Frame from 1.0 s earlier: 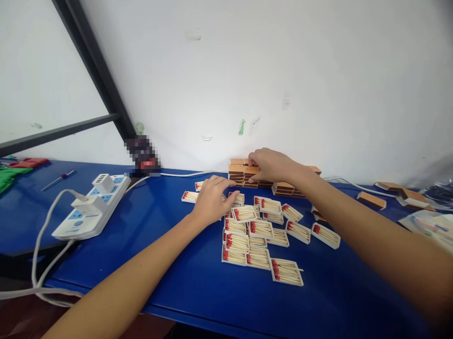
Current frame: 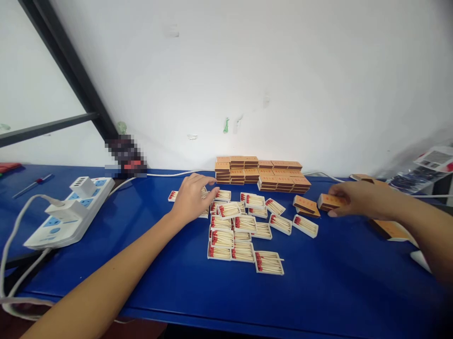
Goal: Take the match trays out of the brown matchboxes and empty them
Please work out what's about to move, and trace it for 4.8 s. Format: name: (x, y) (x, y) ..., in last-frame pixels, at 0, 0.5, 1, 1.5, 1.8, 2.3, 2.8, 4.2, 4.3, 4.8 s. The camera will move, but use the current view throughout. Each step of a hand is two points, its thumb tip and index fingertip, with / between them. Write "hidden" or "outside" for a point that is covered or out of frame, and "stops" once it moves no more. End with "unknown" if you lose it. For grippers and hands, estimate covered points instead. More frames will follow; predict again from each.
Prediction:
brown matchbox: (237, 166) (238, 162) (223, 167) (223, 168) (230, 165) (235, 200) (232, 197) (336, 205) stops
brown matchbox sleeve: (222, 166) (222, 166) (222, 166) (222, 166) (222, 166) (222, 166) (222, 166) (289, 176) (323, 184) (336, 183)
white match tray: hidden hidden hidden hidden hidden hidden hidden (281, 175) (314, 182) (321, 181)

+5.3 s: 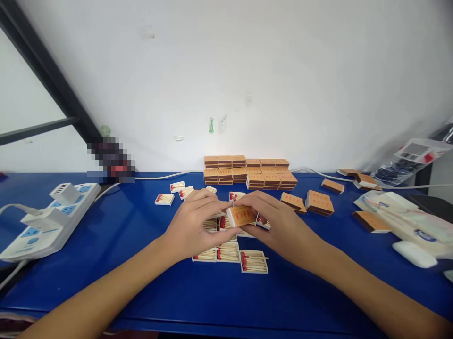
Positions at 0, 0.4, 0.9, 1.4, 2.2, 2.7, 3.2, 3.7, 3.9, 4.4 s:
brown matchbox sleeve: (243, 216) (237, 210) (236, 218) (233, 209) (239, 206) stops
white match tray: (231, 217) (230, 219) (224, 217) (219, 212) stops
left hand: (241, 230)/(238, 207) (246, 229)/(226, 212) (241, 230)/(244, 205) (235, 220)/(232, 200) (234, 220)/(229, 201) (234, 222)/(231, 201) (237, 223)/(229, 191) (237, 220)/(231, 202) (238, 223)/(230, 199) (234, 218)/(227, 206)
right hand: (244, 221)/(232, 208) (240, 207)/(234, 201) (237, 216)/(232, 204) (239, 209)/(242, 215) (237, 212)/(245, 212) (238, 212)/(246, 200) (239, 211)/(242, 201) stops

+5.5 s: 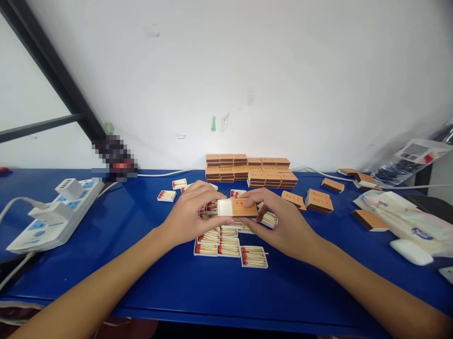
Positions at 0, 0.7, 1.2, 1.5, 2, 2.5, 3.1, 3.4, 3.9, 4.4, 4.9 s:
brown matchbox sleeve: (244, 207) (250, 202) (251, 198) (273, 167) (257, 164) stops
white match tray: (225, 207) (230, 202) (227, 199) (220, 190) (200, 177) (200, 179) (211, 186) (222, 182) (224, 188) stops
bunch of red-tipped matches: hidden hidden hidden (225, 212) (225, 212) (225, 212) (225, 212) (225, 212) (225, 212) (226, 214) (230, 204)
left hand: (233, 219)/(228, 202) (222, 209)/(230, 194) (229, 211)/(226, 194) (221, 200)/(217, 187) (202, 185)/(197, 175) (202, 186)/(197, 177) (211, 196)/(209, 182) (207, 191)/(205, 178) (207, 190)/(203, 194) stops
right hand: (246, 219)/(246, 209) (249, 213)/(251, 203) (252, 209)/(254, 197) (263, 173)/(272, 168) (258, 168)/(260, 169) (261, 168)/(258, 168) (215, 184)/(215, 187) (225, 181)/(226, 187) (214, 195)/(235, 199) (223, 211)/(236, 219) (229, 203)/(243, 214)

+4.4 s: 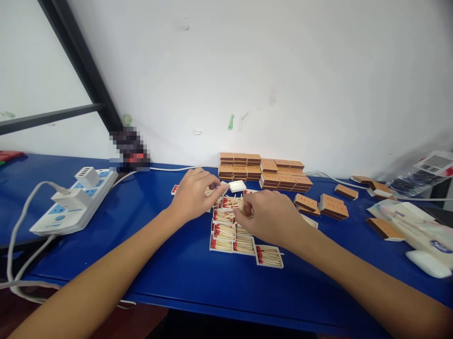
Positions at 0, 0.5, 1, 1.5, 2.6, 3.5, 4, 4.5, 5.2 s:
bunch of red-tipped matches: (241, 212) (246, 202) (291, 202) (309, 245) stops
left hand: (228, 187)/(220, 190) (229, 188)/(220, 191) (229, 187)/(222, 191) (232, 189)/(226, 193) stops
right hand: (238, 208)/(252, 217) (246, 200)/(261, 212) (289, 191)/(314, 210) (312, 234)/(319, 249) (315, 252)/(314, 259) (319, 255)/(315, 246) (322, 243)/(322, 250) (319, 251)/(314, 252) (315, 243)/(314, 252)

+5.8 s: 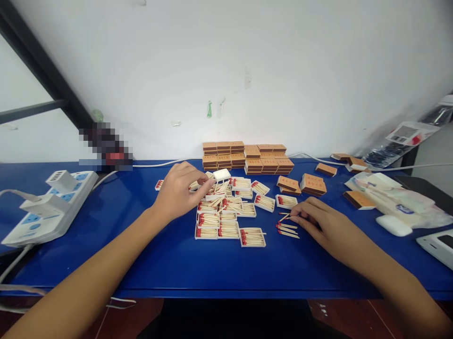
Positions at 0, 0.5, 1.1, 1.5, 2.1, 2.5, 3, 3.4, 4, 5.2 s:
small bunch of red-tipped matches: hidden hidden hidden hidden hidden hidden (231, 189) (256, 188) (285, 215) (284, 221)
left hand: (213, 180)/(209, 185) (212, 180)/(208, 185) (211, 178)/(208, 185) (215, 183)/(210, 185) (207, 177)/(210, 174) (209, 180)/(212, 179) (210, 182)/(211, 185) (211, 181)/(211, 185) (211, 179)/(210, 183) (211, 180)/(209, 180)
right hand: (293, 215)/(293, 219) (286, 214)/(286, 220) (290, 212)/(290, 219) (283, 228)/(282, 225) (241, 187)/(217, 179) (237, 187)/(227, 190) (242, 180)/(235, 186) (272, 189)/(264, 196) (292, 212)/(291, 219) (232, 183)/(233, 187)

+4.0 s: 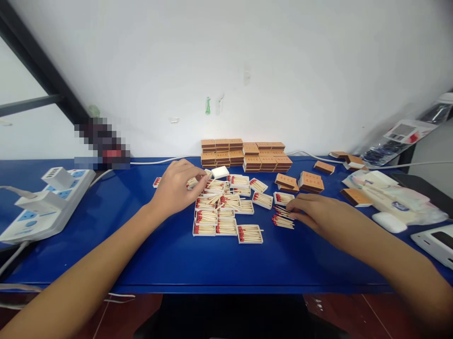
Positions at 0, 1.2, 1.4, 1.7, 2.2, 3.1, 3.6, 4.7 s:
red-tipped match: hidden hidden hidden (265, 187) (280, 212) (276, 214) stops
left hand: (208, 176)/(207, 180) (208, 177)/(207, 177) (209, 181)/(208, 179) (209, 181)/(210, 179) (213, 181)/(212, 174) (207, 186)/(205, 184) (215, 194)/(211, 181) (219, 195)/(211, 188)
right hand: (289, 209)/(288, 216) (230, 181)/(231, 184) (231, 178)/(233, 185) (268, 182)/(267, 190) (287, 208)/(282, 211) (213, 179)/(220, 183) (217, 174)/(222, 179) (214, 183)/(221, 187)

